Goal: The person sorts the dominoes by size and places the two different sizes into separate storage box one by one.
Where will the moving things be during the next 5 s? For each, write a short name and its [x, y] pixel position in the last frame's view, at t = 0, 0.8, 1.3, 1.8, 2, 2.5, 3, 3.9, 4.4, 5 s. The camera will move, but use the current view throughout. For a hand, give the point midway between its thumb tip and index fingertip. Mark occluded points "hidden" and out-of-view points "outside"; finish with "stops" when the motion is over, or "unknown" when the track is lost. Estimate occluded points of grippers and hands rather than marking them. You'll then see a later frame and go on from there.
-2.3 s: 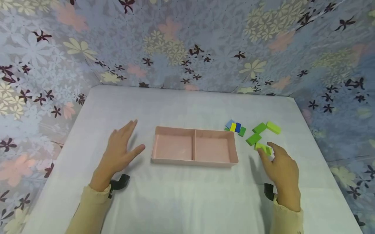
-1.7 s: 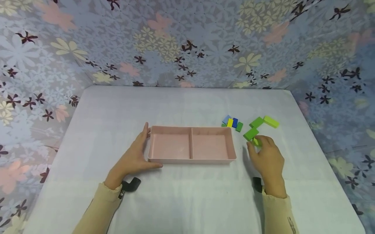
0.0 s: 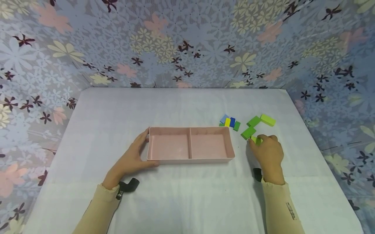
large lime-green domino: [257, 140] [257, 141] [257, 132] [249, 129] [242, 130] [224, 133] [213, 134] [184, 145] [176, 145] [168, 146]
right hand: [258, 139] [260, 141] [259, 136] [251, 133] [245, 134] [229, 140] [218, 144] [192, 156] [184, 154] [178, 154]

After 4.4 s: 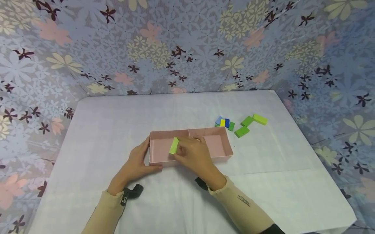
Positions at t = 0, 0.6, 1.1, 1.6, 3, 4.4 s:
large lime-green domino: [174, 146] [166, 147] [163, 148] [159, 150] [157, 156] [156, 156]
right hand: [182, 154] [176, 154] [171, 155] [169, 155] [167, 158] [209, 131]

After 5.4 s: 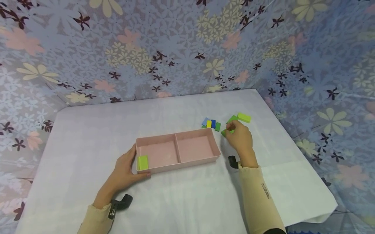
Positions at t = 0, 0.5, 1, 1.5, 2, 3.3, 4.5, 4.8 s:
large green domino: [226, 132] [226, 131] [227, 130] [227, 131] [226, 127] [195, 131] [171, 142] [165, 144]
right hand: [231, 129] [232, 129] [232, 129] [231, 131] [231, 128] [199, 135] [176, 147] [172, 150]

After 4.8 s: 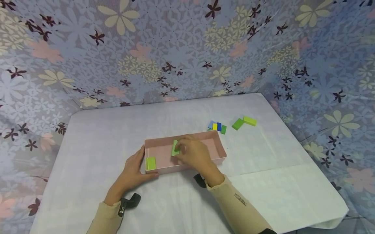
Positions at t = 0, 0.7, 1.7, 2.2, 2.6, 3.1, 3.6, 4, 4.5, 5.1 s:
large green domino: [175, 148] [172, 153] [167, 159] [166, 160] [165, 161] [160, 162] [159, 163] [158, 164] [158, 165] [159, 162]
right hand: [181, 153] [177, 159] [173, 164] [173, 161] [172, 161] [167, 162] [164, 160] [157, 159] [159, 159] [168, 147]

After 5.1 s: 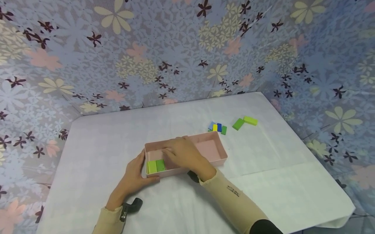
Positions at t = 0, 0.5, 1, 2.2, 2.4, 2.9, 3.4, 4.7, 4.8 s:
right hand: [168, 150] [197, 130] [209, 126] [238, 123] [242, 123] [242, 122] [241, 123] [237, 121] [236, 122]

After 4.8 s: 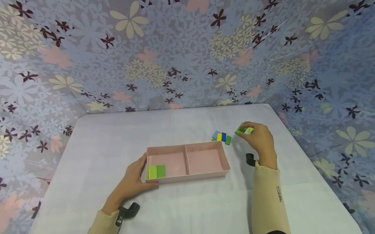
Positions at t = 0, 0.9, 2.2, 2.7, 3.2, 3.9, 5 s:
large green domino: [241, 129] [231, 130] [206, 140] [197, 145] [186, 151] [176, 161] [170, 167]
right hand: [242, 132] [234, 136] [211, 148] [204, 151] [193, 157] [183, 167] [178, 171]

